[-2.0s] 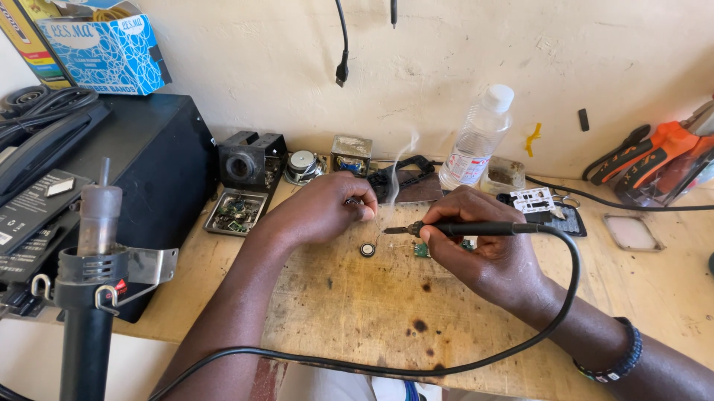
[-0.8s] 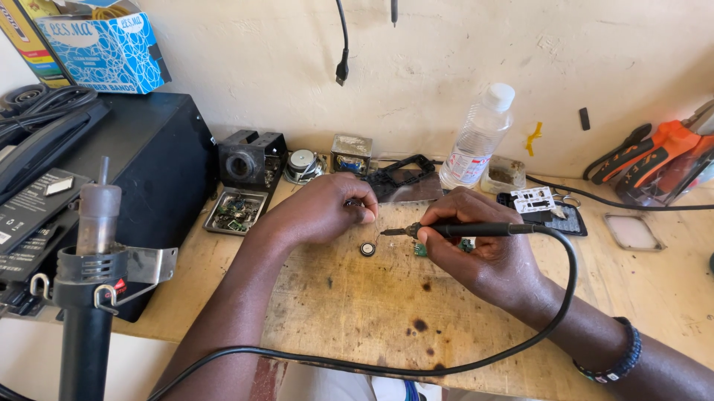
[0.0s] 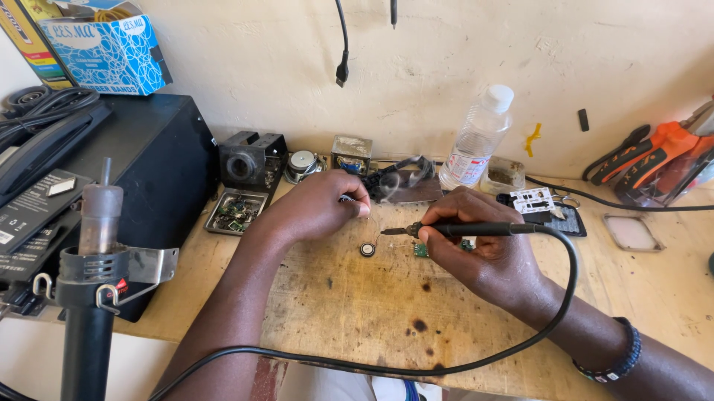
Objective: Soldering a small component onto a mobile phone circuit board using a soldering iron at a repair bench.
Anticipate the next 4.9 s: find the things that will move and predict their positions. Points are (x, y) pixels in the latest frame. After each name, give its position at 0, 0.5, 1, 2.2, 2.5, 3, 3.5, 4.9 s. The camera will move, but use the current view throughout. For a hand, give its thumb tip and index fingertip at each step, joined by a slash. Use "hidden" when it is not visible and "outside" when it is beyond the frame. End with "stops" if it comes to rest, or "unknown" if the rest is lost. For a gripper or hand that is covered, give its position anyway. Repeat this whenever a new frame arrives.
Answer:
black soldering iron: (460, 229) (462, 225) (479, 192) (461, 224) (462, 222) (462, 212) (455, 220) (453, 219)
thin solder wire: (369, 217) (367, 215) (340, 215) hidden hidden hidden hidden hidden
small round speaker component: (367, 250) (367, 250) (367, 250) (369, 241) (371, 241) (375, 240) (373, 237) (377, 231)
green phone circuit board: (437, 248) (437, 248) (437, 248) (445, 246) (449, 242) (448, 234) (444, 238) (440, 240)
left hand: (367, 212)/(366, 214) (364, 211)/(364, 213) (353, 192)/(352, 201) (373, 249)/(368, 245) (375, 232)/(379, 222) (373, 254)/(380, 239) (372, 248)/(379, 235) (380, 239)/(383, 227)
right hand: (425, 226)/(424, 219) (427, 223)/(426, 217) (450, 191)/(454, 197) (447, 258)/(432, 230) (443, 256)/(433, 221) (444, 243)/(433, 214) (444, 243)/(426, 216) (437, 252)/(425, 220)

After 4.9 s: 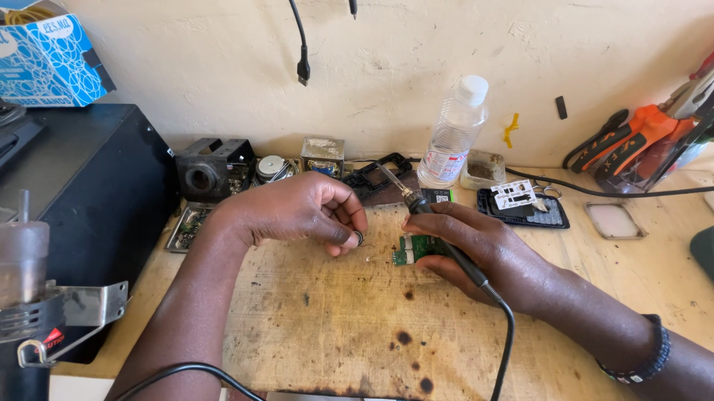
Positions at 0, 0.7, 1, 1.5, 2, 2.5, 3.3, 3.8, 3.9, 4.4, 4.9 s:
black soldering iron: (434, 225) (448, 197) (447, 192) (447, 191) (462, 177) (443, 190) (456, 180) (450, 186) (448, 186) (446, 194) (517, 170)
small round speaker component: (357, 238) (386, 226) (392, 229) (396, 229) (396, 225) (399, 230) (391, 221) (388, 222) (390, 219) (377, 233) (364, 247)
left hand: (359, 250)/(362, 235) (388, 223)/(390, 218) (394, 227)/(395, 219) (399, 228)/(401, 219) (399, 224)/(403, 216) (402, 230)/(404, 219) (396, 219)/(401, 208) (397, 226)/(405, 212) (398, 232)/(404, 215) (378, 238)/(382, 228) (372, 241)/(378, 242)
right hand: (419, 261)/(404, 228) (420, 223)/(416, 190) (418, 218)/(416, 187) (414, 217)/(415, 190) (430, 206)/(430, 169) (415, 222)/(413, 192) (420, 213)/(423, 175) (418, 216)/(416, 185) (419, 217)/(415, 185) (431, 210)/(416, 192) (493, 170)/(486, 160)

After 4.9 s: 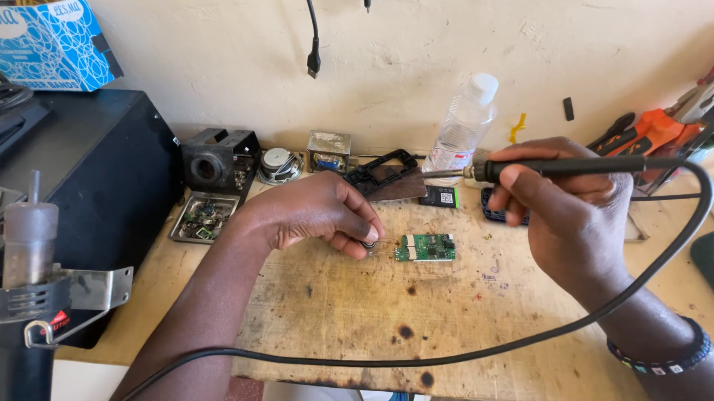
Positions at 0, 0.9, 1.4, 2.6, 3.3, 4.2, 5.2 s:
black soldering iron: (527, 169) (474, 217) (472, 216) stops
right hand: (503, 169)/(496, 159) (450, 225)/(444, 218) (446, 217)/(443, 223) (443, 225)/(439, 226) (442, 226)/(439, 227) (450, 219)/(445, 220) (443, 224)/(439, 226)

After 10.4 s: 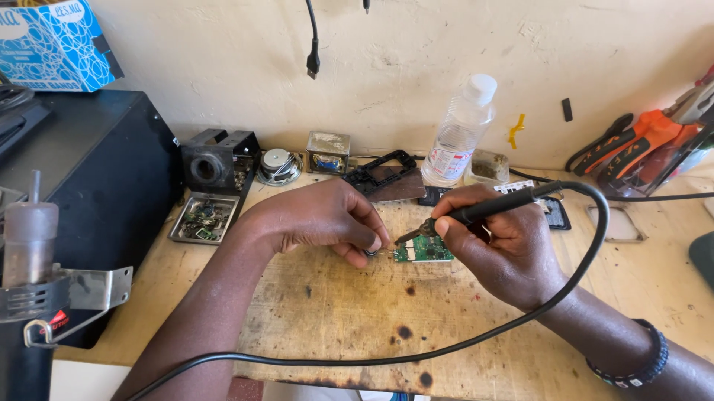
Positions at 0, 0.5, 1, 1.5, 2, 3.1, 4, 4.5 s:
left hand: (378, 244)/(390, 246) (379, 244)/(390, 246) (378, 243)/(389, 245) (378, 245)/(389, 246) (379, 247)/(390, 248) (382, 246)/(374, 252) stops

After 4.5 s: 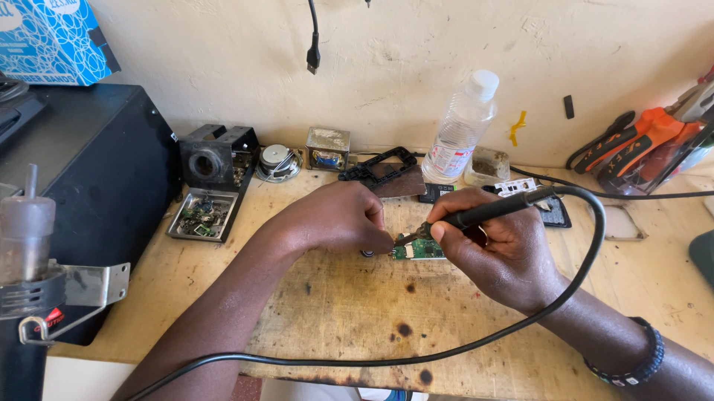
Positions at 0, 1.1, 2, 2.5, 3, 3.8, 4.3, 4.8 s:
black soldering iron: (464, 217) (462, 218) (465, 217) (463, 220) (461, 222) (352, 237) (471, 225) (476, 223)
small round speaker component: (367, 253) (367, 255) (367, 256) (368, 256) (366, 257) (363, 264) stops
left hand: (387, 247)/(370, 248) (385, 249)/(373, 249) (387, 248)/(373, 251) (388, 248)/(376, 251) (386, 250)/(373, 251) (265, 299)/(251, 298) (387, 259)/(365, 266) (382, 261)/(359, 266)
right hand: (437, 226)/(434, 227) (435, 228)/(432, 229) (437, 227)/(434, 225) (435, 229)/(433, 231) (434, 232)/(430, 231) (327, 260)/(319, 251) (440, 229)/(433, 225) (446, 226)/(439, 224)

